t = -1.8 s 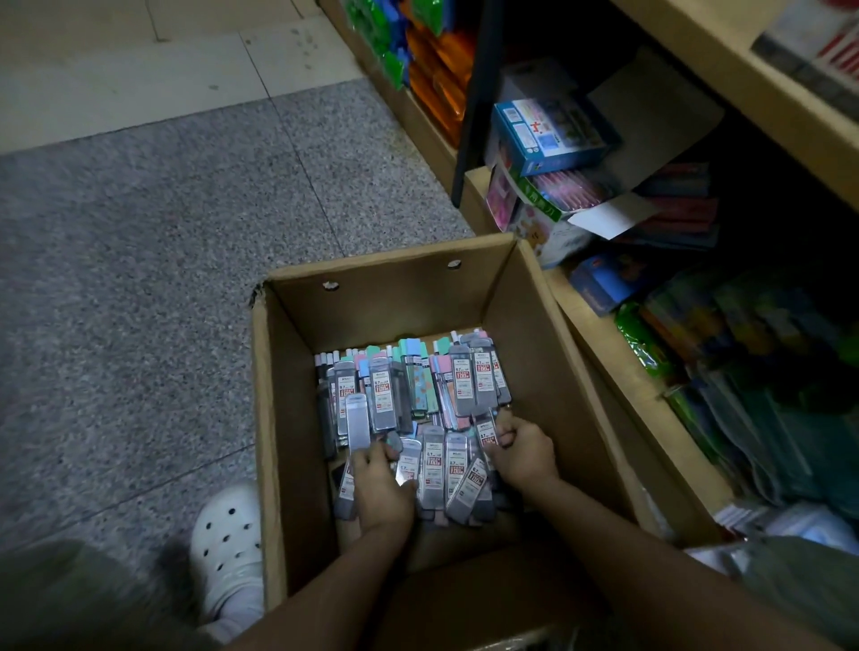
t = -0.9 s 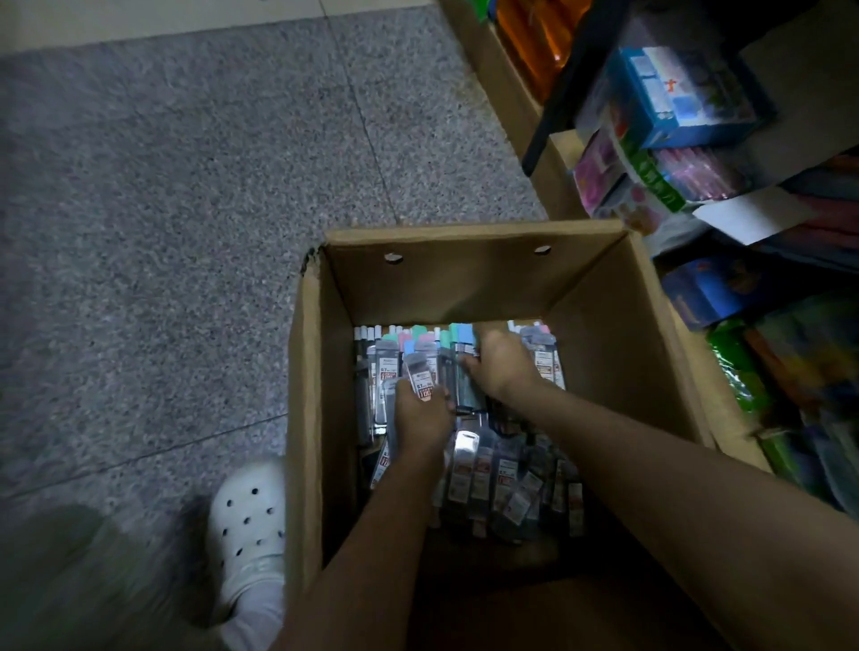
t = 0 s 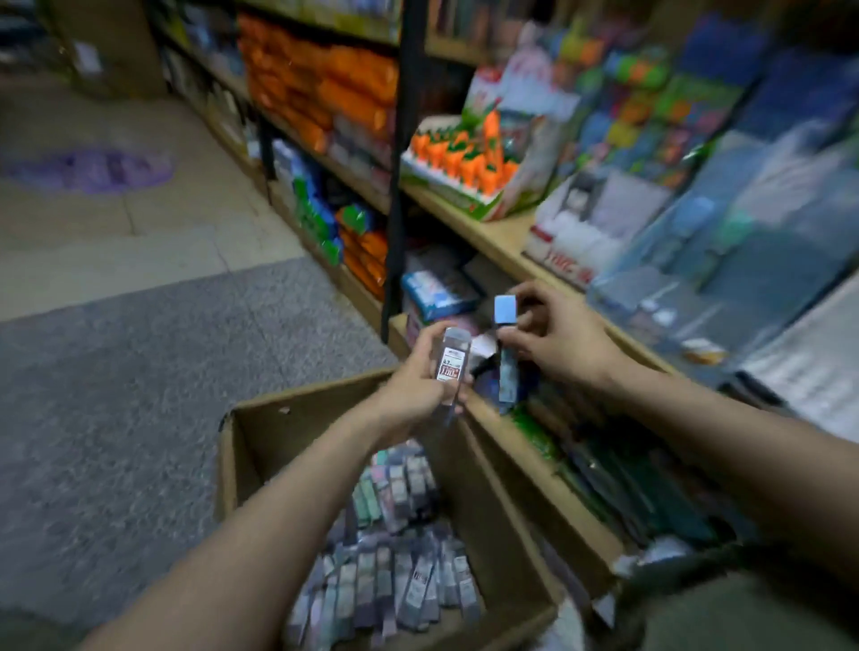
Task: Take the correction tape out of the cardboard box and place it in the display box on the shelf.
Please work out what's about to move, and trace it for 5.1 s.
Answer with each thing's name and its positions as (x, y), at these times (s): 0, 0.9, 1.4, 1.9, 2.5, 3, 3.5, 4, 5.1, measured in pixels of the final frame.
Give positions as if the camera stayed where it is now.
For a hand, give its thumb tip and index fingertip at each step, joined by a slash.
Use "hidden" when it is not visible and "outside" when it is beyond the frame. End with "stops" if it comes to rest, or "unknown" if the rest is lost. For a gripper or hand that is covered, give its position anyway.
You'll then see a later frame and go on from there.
grey labelled refill case: (451, 366) (597, 281) (583, 294) (580, 288) (578, 262) (635, 179) (601, 210) (607, 219) hidden
slim blue refill case: (506, 346) (725, 232) (692, 241) (686, 244) (682, 242) (678, 241) hidden hidden hidden
left hand: (453, 396)/(458, 329) (609, 281)/(616, 220) (591, 299)/(601, 247) (593, 289)/(599, 232) (583, 261)/(594, 247) (569, 261)/(570, 222) (568, 261)/(576, 234) (567, 268)/(581, 225) (351, 513)/(334, 506)
right hand: (495, 335)/(502, 307) (738, 208)/(770, 181) (704, 207)/(731, 189) (703, 212)/(718, 201) (599, 218)/(601, 210) (656, 147)/(669, 136) (606, 190)/(622, 176) (618, 183)/(625, 175) (407, 502)/(414, 485)

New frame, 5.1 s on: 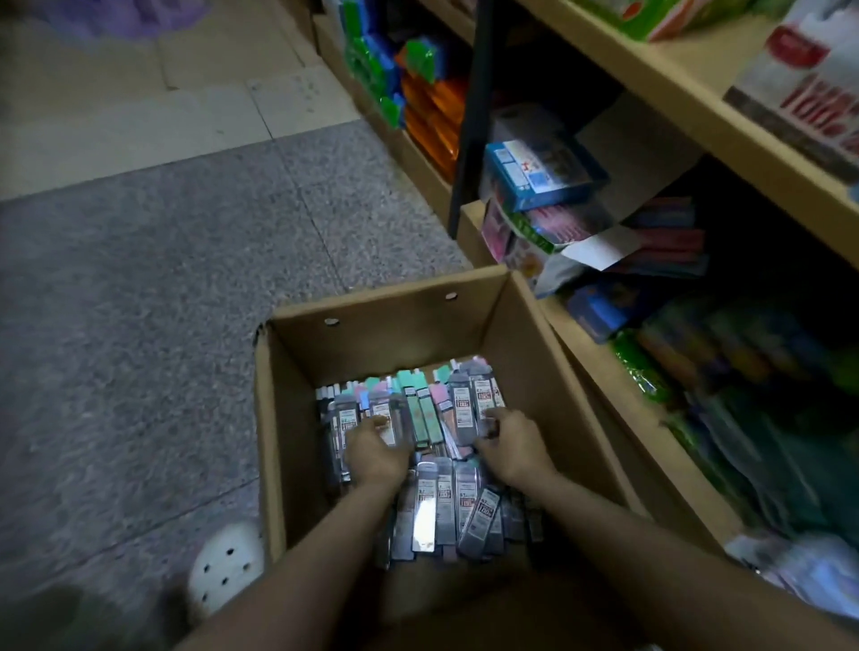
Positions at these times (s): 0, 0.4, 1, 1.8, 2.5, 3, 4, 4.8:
bunch of grey labelled refill cases: hidden (384, 416) (371, 426) (409, 425) (393, 429) (393, 431) (806, 203) outside
slim pink refill case: hidden hidden hidden (438, 394) (438, 395) (437, 398) outside outside
left hand: (409, 438)/(390, 426) (400, 423)/(378, 403) (368, 432)/(366, 434) (422, 414)/(416, 417) (399, 422)/(392, 427) (410, 421)/(388, 416) outside/(850, 180) outside
right hand: (474, 437)/(483, 416) (448, 405)/(468, 390) (454, 426)/(467, 405) (437, 418)/(433, 421) (444, 409)/(443, 368) (439, 411)/(444, 392) outside outside

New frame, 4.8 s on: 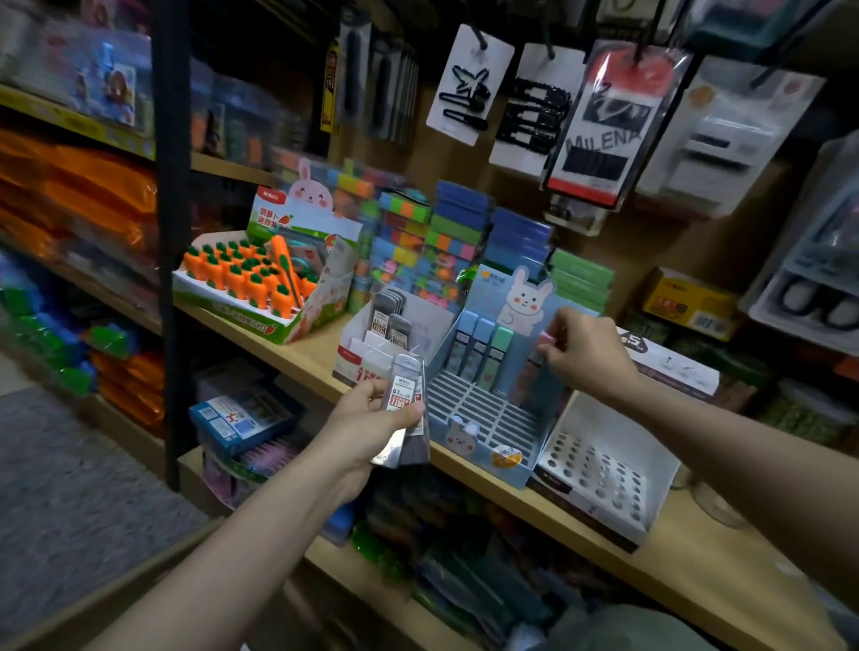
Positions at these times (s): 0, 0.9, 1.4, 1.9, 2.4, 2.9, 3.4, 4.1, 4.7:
bunch of grey labelled refill cases: (404, 407) (409, 419) (413, 406) (399, 402) (389, 382) (405, 316) (416, 312) (405, 328) (404, 327)
left hand: (423, 405)/(413, 386) (430, 416)/(417, 394) (427, 398)/(423, 383) (380, 361)/(410, 367) (404, 379)/(417, 372) (373, 381)/(372, 332) (374, 380)/(372, 335) (375, 385)/(373, 337) (370, 389)/(371, 338)
right hand: (542, 343)/(547, 340) (533, 368)/(532, 348) (432, 381)/(434, 371) (417, 380)/(418, 381) (394, 346)/(391, 344) (412, 276)/(427, 290) (415, 278)/(430, 284) (394, 316)/(406, 291) (400, 312)/(409, 292)

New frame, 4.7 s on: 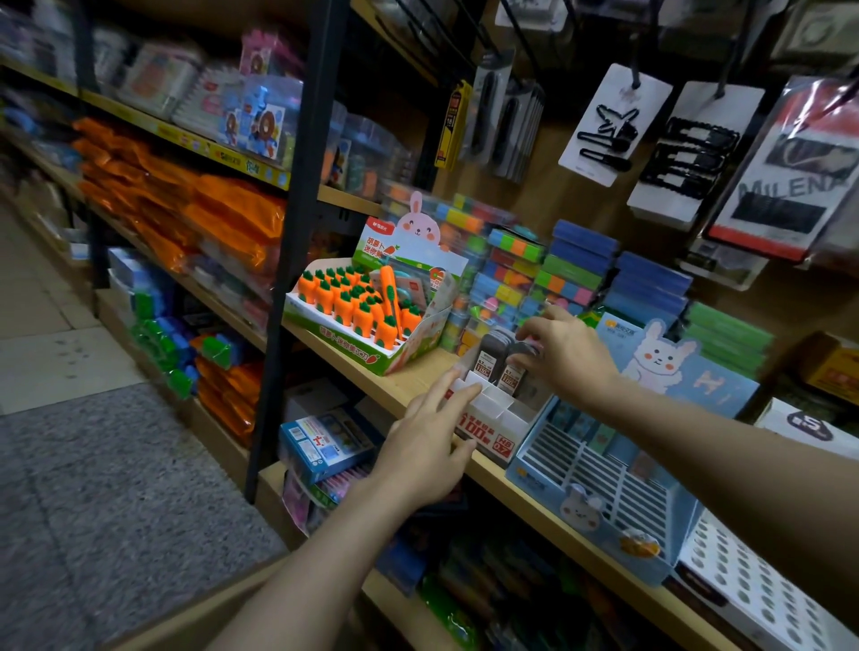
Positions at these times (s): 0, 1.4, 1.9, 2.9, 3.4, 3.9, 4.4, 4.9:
grey labelled refill case: hidden outside outside (526, 531) (509, 470) (491, 450) (496, 449) (500, 444)
slim blue refill case: hidden outside outside outside (715, 437) (612, 404) (594, 405) (666, 423)
left hand: (478, 438)/(482, 382) outside outside (537, 525)/(545, 462) (518, 465)/(529, 433) (498, 446)/(510, 417) (500, 450)/(510, 418) (506, 436)/(514, 417)
right hand: (510, 355)/(520, 334) outside outside (641, 499)/(668, 460) (661, 395)/(684, 382) (595, 376)/(605, 367) (579, 382)/(589, 370) (510, 417)/(512, 387)

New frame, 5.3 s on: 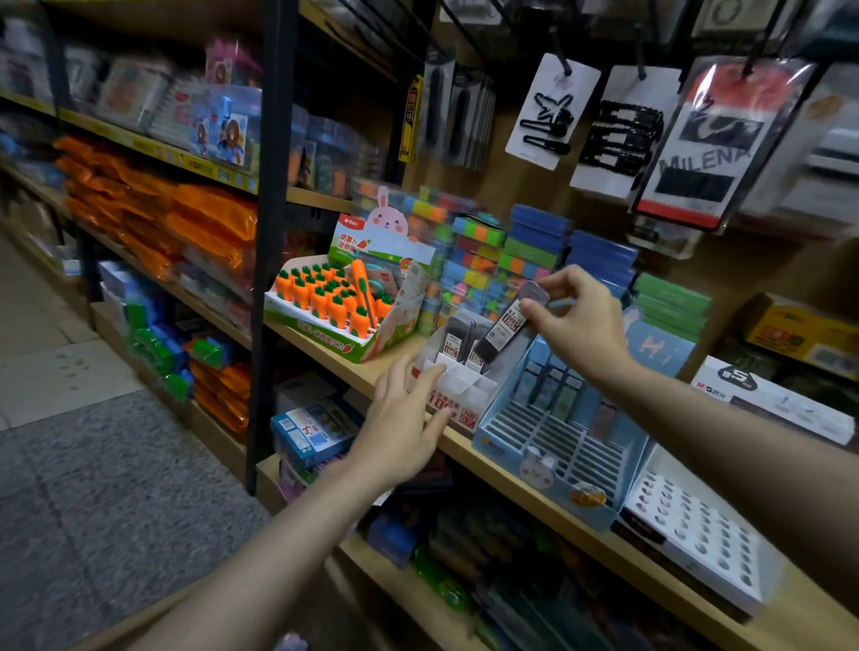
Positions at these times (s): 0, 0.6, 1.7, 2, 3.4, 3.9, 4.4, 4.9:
grey labelled refill case: (507, 326) (477, 348) hidden hidden hidden (478, 351) stops
slim green refill case: hidden hidden hidden hidden outside (312, 519) (434, 448) (428, 408)
grey labelled refill case: hidden hidden outside outside outside (358, 576) (530, 422) (525, 321)
left hand: (451, 403)/(444, 362) (454, 411)/(455, 362) outside outside outside (323, 556)/(343, 463) (452, 468)/(469, 393) (431, 416)/(428, 340)
right hand: (523, 297)/(536, 290) (480, 329)/(492, 314) outside outside outside (356, 578)/(368, 513) (529, 411)/(554, 373) (535, 296)/(552, 287)

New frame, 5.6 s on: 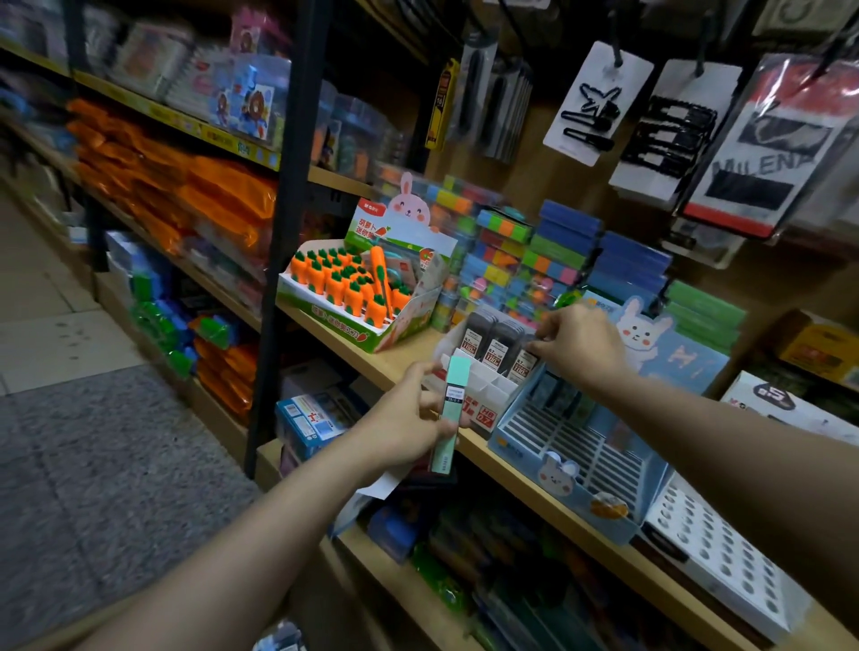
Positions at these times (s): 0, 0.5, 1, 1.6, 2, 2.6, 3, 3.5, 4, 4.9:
slim green refill case: (451, 411) (490, 413) (643, 376) (609, 400) (606, 398) (602, 395) (602, 395) hidden hidden hidden
left hand: (454, 422)/(444, 362) (492, 424)/(500, 398) (545, 494)/(548, 432) (522, 488)/(540, 437) (520, 492)/(541, 439) (504, 511)/(515, 461) outside outside outside outside
right hand: (529, 339)/(544, 342) (507, 383)/(513, 351) (656, 362)/(677, 349) (618, 386)/(630, 368) (618, 387)/(632, 369) (610, 416)/(610, 397) outside outside outside outside

